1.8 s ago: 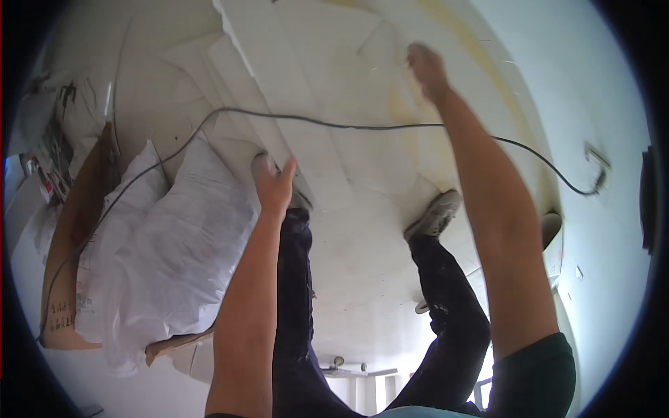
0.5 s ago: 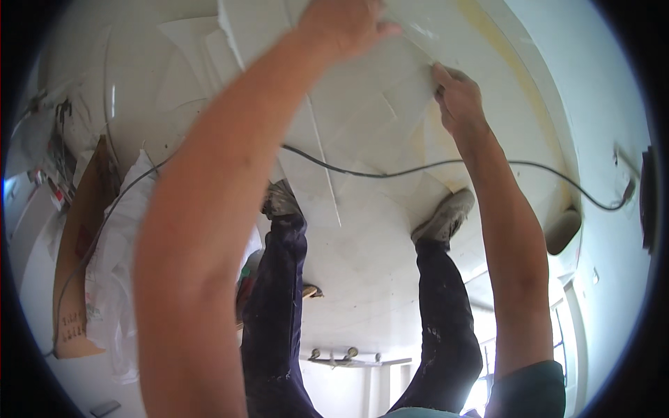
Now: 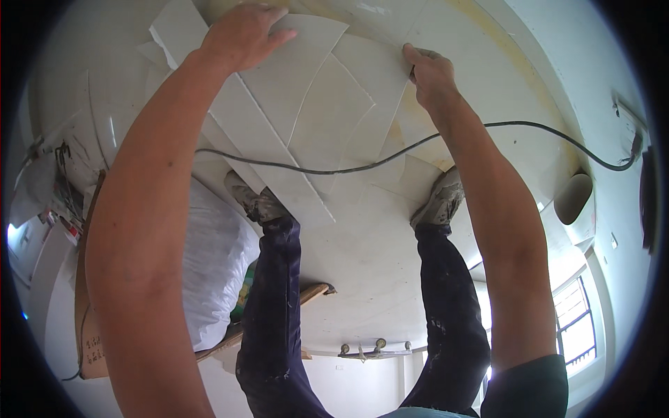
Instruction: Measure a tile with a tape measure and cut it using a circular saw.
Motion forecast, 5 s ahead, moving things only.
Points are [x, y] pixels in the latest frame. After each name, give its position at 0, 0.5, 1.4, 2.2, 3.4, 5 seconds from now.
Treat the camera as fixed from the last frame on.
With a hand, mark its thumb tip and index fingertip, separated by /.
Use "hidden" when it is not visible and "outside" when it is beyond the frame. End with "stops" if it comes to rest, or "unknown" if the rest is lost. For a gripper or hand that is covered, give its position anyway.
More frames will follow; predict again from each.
large beige tile: [374, 89] [364, 90] [380, 95] [409, 92] hidden outside
pointed tile offcut: [293, 73] [221, 76] [207, 76] [207, 76] [207, 76] hidden
broad tile offcut: [332, 113] [332, 113] [330, 110] [299, 107] [280, 130] hidden
left hand: [290, 30]/[278, 6] [217, 31]/[198, 21] [352, 86]/[351, 67] [343, 101]/[325, 75] [33, 122]/[56, 85] [340, 409]/[334, 402]
right hand: [403, 44]/[404, 53] [454, 52]/[448, 58] [457, 67]/[447, 74] [534, 80]/[516, 78] unknown

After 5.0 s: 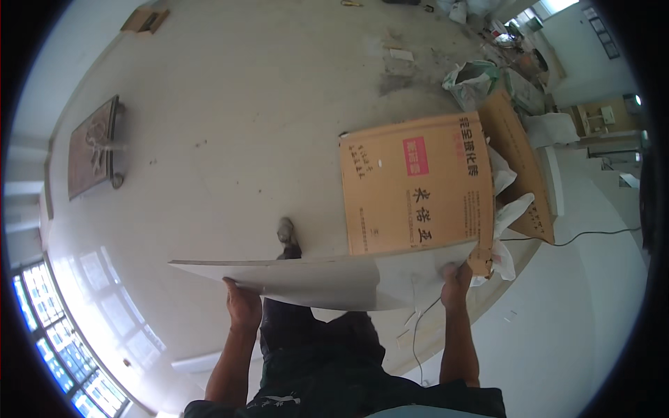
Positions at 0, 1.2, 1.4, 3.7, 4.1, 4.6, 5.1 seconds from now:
large beige tile: [340, 282] outside outside outside outside stops
left hand: [225, 278]/[240, 261] outside outside outside outside outside outside
right hand: [454, 260]/[450, 251] outside outside outside outside outside outside

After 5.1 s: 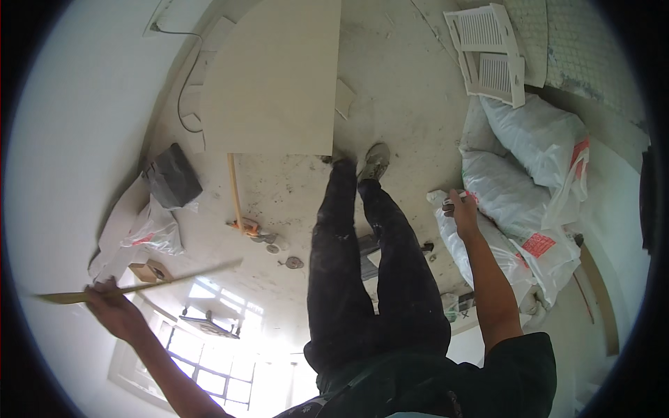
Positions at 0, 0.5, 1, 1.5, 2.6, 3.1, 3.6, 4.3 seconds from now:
yellow measuring tape strip: [136, 288] [267, 109] [280, 116] [280, 116] [321, 114] [324, 140] [319, 139] [342, 117]
white marker with red end: [456, 198] [393, 148] [319, 121] [314, 86] [345, 13] [344, 8] outside outside
clear marker cap: hidden hidden [312, 140] [310, 92] [332, 3] [331, 1] outside outside
left hand: [96, 285]/[97, 278] [235, 163]/[238, 154] [318, 144]/[322, 150] [312, 94]/[308, 94] [324, 149]/[327, 150] [329, 158]/[331, 154] [325, 157]/[327, 157] [323, 168]/[324, 169]
right hand: [452, 192]/[448, 197] [386, 142]/[385, 149] [310, 109]/[309, 123] [322, 82]/[315, 77] [334, 29]/[347, 28] [336, 25]/[346, 24] [337, 1]/[348, 9] outside

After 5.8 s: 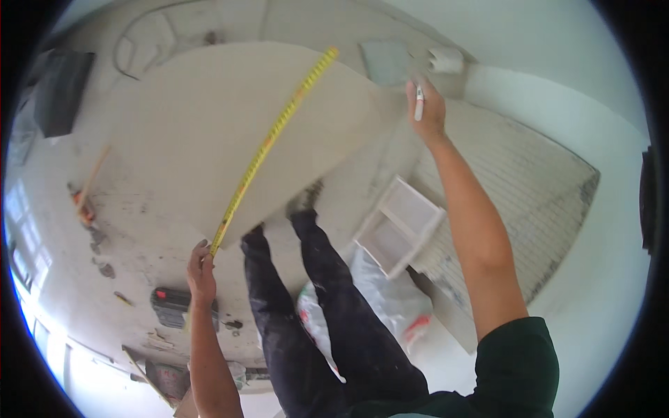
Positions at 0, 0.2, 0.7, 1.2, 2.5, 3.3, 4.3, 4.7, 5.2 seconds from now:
large beige tile: [251, 131] [242, 134] [253, 101] [239, 116] [272, 117] [151, 155] stops
yellow measuring tape strip: [251, 172] [228, 159] [192, 79] [174, 130] [148, 175] [119, 172] [121, 166] [122, 165] [147, 190]
white marker with red end: [419, 102] [397, 106] [355, 226] [305, 140] [354, 69] [169, 134] [185, 82] [182, 80] [221, 119]
clear marker cap: hidden hidden hidden hidden hidden [182, 162] [208, 82] [204, 79] [245, 126]
left hand: [210, 255]/[211, 252] [201, 243]/[204, 241] [147, 114]/[145, 109] [111, 208]/[111, 204] [112, 231]/[113, 231] [130, 147]/[125, 135] [127, 121]/[130, 117] [126, 120]/[130, 117] [158, 152]/[161, 149]
right hand: [405, 86]/[409, 83] [380, 100]/[386, 97] [343, 209]/[341, 210] [287, 127]/[301, 101] [336, 53]/[360, 58] [163, 142]/[150, 124] [160, 86]/[165, 78] [156, 84]/[161, 77] [194, 122]/[196, 113]

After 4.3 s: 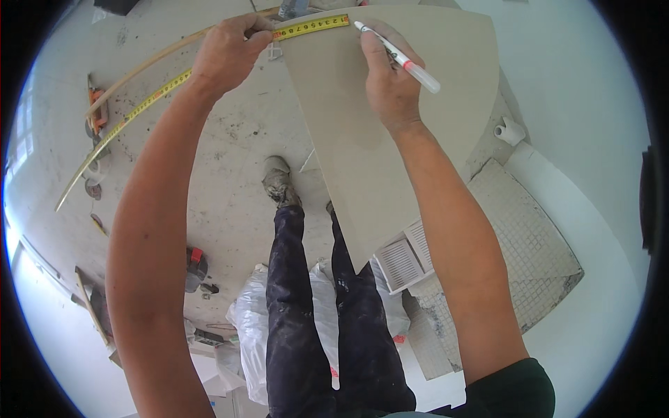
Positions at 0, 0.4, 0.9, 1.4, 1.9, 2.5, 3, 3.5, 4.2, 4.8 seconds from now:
large beige tile: [387, 131] [387, 131] [387, 131] [387, 131] [387, 131] [387, 131] [387, 131] [387, 131] [394, 136] [369, 139]
yellow measuring tape strip: [183, 78] [183, 79] [198, 116] [247, 223] [199, 282] [116, 211] stops
white marker with red end: [397, 56] [394, 51] [404, 117] [402, 246] [387, 273] [352, 292] [347, 325] [306, 345] hidden hidden
clear marker cap: [428, 82] [423, 73] [425, 140] [414, 265] [381, 270] [281, 305] [277, 318] [290, 341] hidden hidden
left hand: [267, 34]/[267, 31] [266, 32]/[265, 31] [286, 95]/[283, 91] [330, 225]/[327, 220] [268, 294]/[264, 291] [281, 325]/[286, 317] [275, 323]/[273, 314] [283, 343]/[284, 337] [279, 22]/outside [310, 11]/outside
right hand: [368, 36]/[365, 29] [365, 30]/[361, 24] [376, 100]/[375, 89] [389, 235]/[390, 224] [388, 280]/[390, 275] [346, 313]/[340, 303] [360, 325]/[350, 317] [307, 342]/[302, 337] [386, 231]/[381, 228] [359, 260]/[359, 257]

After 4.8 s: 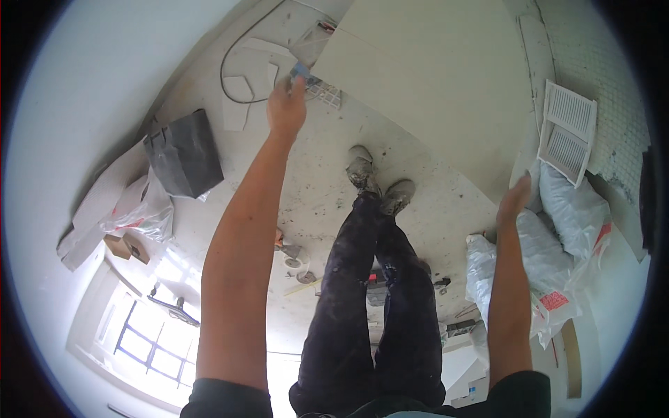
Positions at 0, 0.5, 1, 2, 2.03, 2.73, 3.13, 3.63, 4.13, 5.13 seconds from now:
blue and silver corded circular saw: [310, 54] [319, 65] [303, 104] [498, 284] [502, 282] [523, 204] [523, 199] [522, 198] [519, 201] [515, 208]
left hand: [307, 78]/[291, 75] [316, 86]/[296, 71] [292, 130]/[278, 101] [229, 114]/[225, 100] [263, 111]/[258, 94] [400, 162]/[447, 145] [399, 163]/[443, 163] stops
right hand: [519, 179]/[519, 175] [369, 103]/[357, 106] [334, 125]/[330, 120] [502, 320]/[499, 307] [507, 313]/[506, 301] [542, 228]/[537, 225] [543, 219]/[537, 218] [540, 218]/[534, 217] [537, 222]/[533, 217] [528, 229]/[524, 226]

